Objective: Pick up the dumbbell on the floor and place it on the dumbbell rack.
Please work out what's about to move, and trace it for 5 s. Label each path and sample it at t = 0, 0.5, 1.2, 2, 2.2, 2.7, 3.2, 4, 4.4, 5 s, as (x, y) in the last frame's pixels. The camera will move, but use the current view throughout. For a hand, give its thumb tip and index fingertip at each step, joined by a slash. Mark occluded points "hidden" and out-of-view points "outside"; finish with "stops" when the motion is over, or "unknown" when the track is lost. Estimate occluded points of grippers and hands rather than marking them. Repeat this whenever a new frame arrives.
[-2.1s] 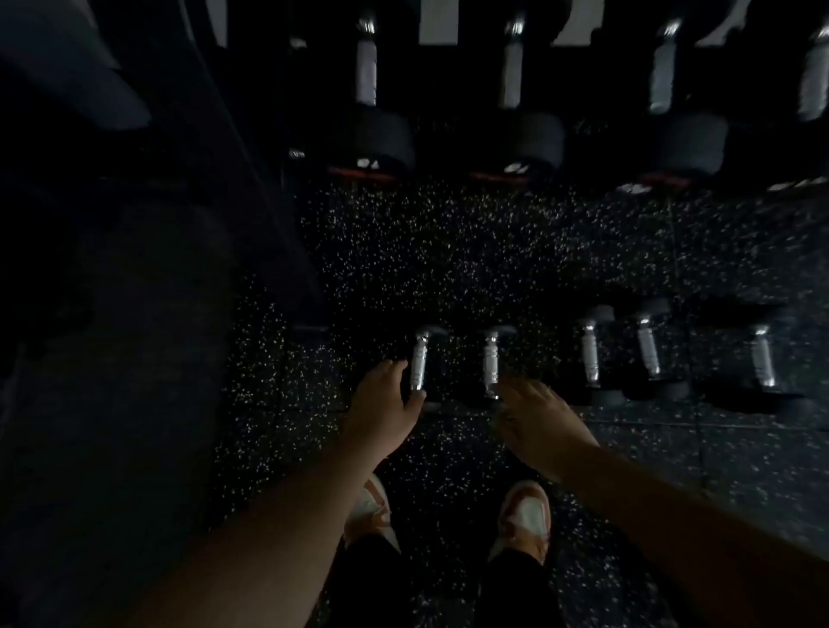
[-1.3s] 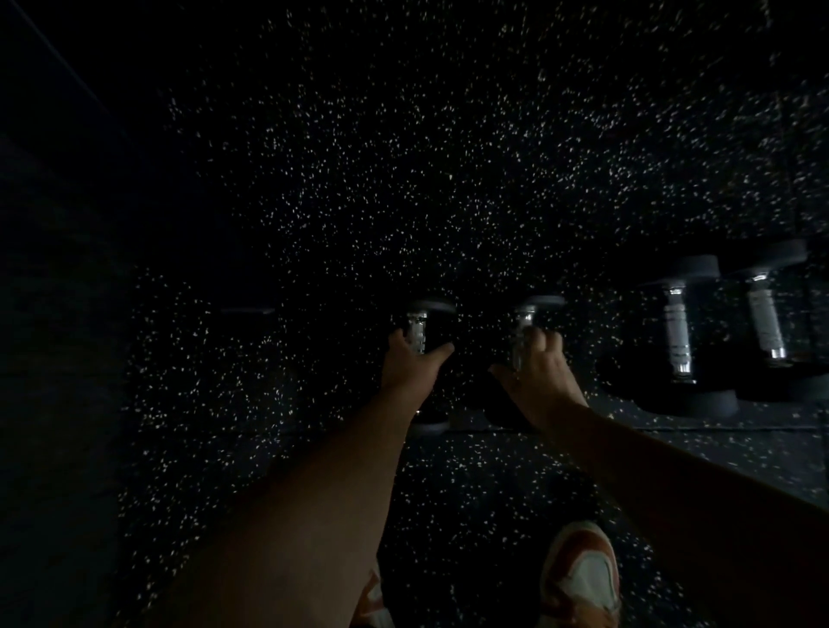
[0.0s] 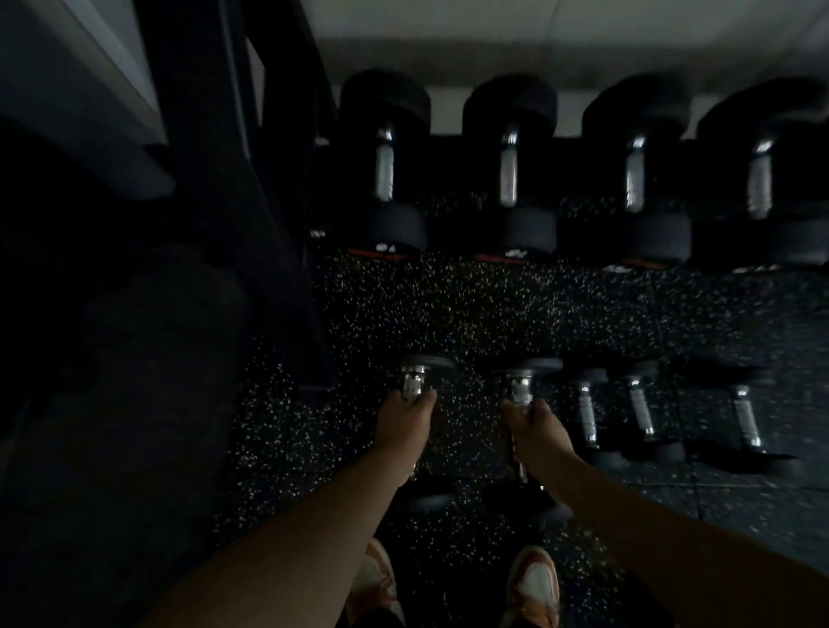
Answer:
small black dumbbell with chrome handle: (411, 430) (271, 235) outside outside outside outside outside outside outside outside
small black dumbbell with chrome handle: (523, 434) (589, 274) outside outside outside outside outside outside stops
left hand: (431, 389)/(425, 402) (329, 173)/(324, 195) outside outside outside outside outside outside outside outside
right hand: (503, 399)/(512, 415) (549, 199)/(560, 241) outside outside outside outside outside outside outside outside

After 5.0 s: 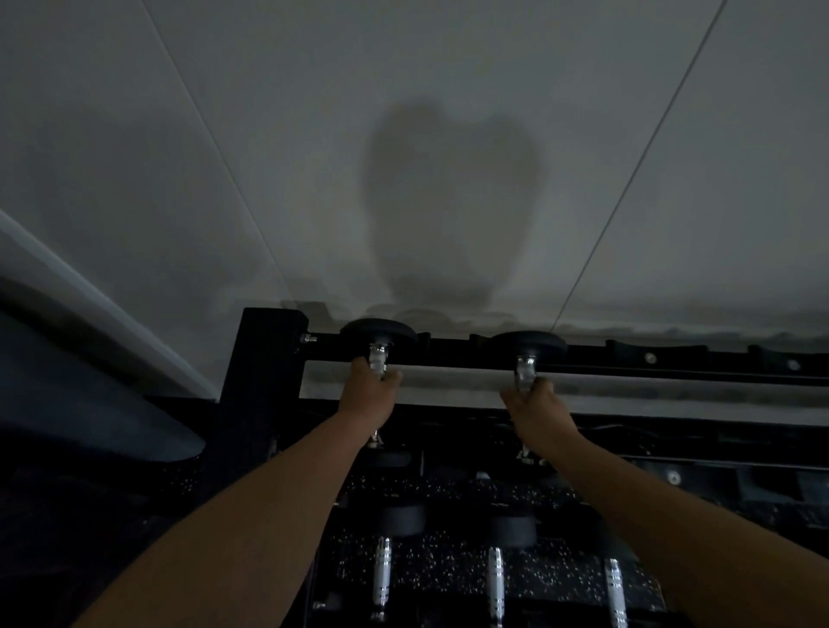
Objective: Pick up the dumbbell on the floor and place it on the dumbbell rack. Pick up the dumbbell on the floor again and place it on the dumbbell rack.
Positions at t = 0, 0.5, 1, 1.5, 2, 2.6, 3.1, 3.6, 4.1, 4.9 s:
medium black dumbbell with chrome handle: hidden hidden outside outside outside outside outside outside outside (723, 503)
left hand: (397, 370)/(374, 360) (404, 404)/(384, 385) outside outside outside outside outside outside outside (737, 473)/(719, 448)
right hand: (505, 388)/(526, 390) (540, 434)/(562, 408) outside outside outside outside outside outside outside outside

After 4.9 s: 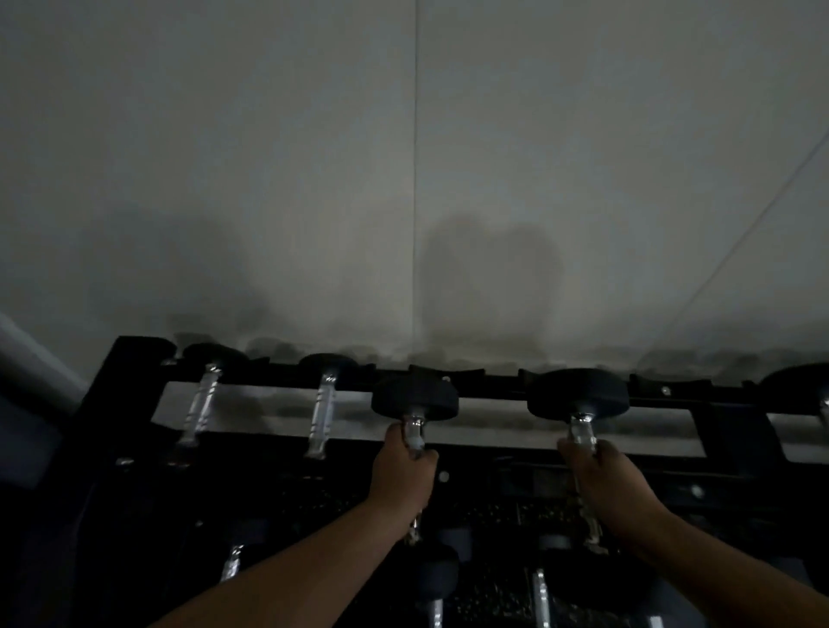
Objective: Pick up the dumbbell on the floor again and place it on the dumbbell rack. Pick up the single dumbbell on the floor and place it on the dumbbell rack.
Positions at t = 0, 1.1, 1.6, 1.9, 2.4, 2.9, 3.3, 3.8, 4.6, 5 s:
medium black dumbbell with chrome handle: (413, 477) (449, 420) (448, 421) (448, 421) (449, 419) stops
medium black dumbbell with chrome handle: (589, 483) (588, 431) (570, 428) (575, 432) (575, 434) (573, 425) stops
left hand: (429, 454)/(421, 436) (458, 401)/(450, 386) (457, 402)/(447, 386) (457, 402)/(446, 388) (470, 401)/(451, 386) (535, 460)/(518, 421) outside outside outside outside
right hand: (563, 438)/(569, 469) (567, 403)/(578, 419) (550, 404)/(562, 419) (556, 409)/(569, 421) (555, 415)/(569, 422) (636, 532)/(644, 510) outside outside outside outside

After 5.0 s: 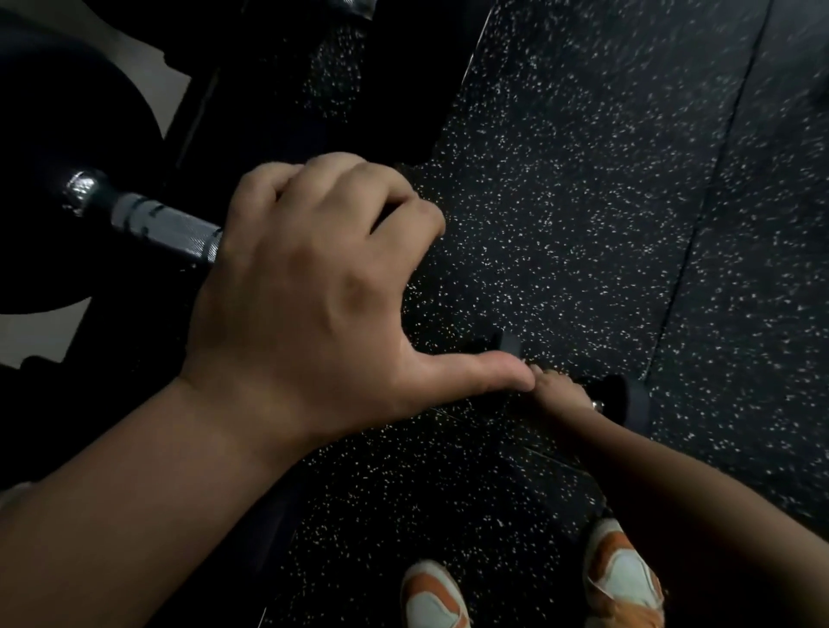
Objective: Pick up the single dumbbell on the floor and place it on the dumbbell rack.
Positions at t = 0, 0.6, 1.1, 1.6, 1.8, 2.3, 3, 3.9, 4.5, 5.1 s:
larger black dumbbell with chrome handle: (560, 392) (558, 391) (576, 423) (654, 458) (731, 489) hidden hidden hidden hidden hidden
left hand: (533, 357)/(418, 239) (516, 328)/(411, 258) (504, 310)/(409, 260) (369, 296)/(339, 251) (177, 331)/(147, 302) unknown
right hand: (526, 392)/(530, 378) (527, 384)/(535, 395) (540, 423)/(535, 421) (588, 449)/(588, 449) (632, 486)/(627, 475) unknown

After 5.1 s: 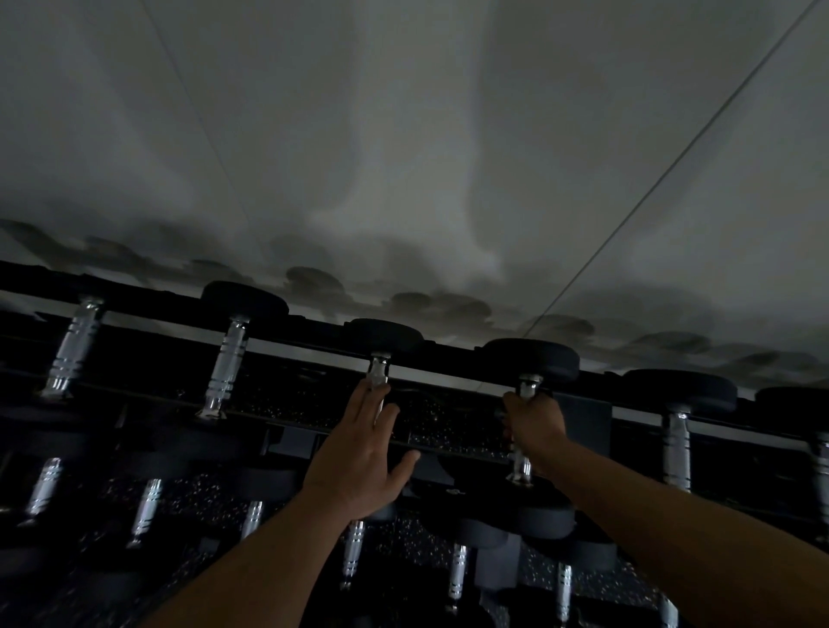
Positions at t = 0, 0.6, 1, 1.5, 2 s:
right hand: (505, 397)/(505, 414) (508, 393)/(508, 408) (508, 392)/(506, 411) (497, 411)/(525, 400) (492, 453)/(531, 420)

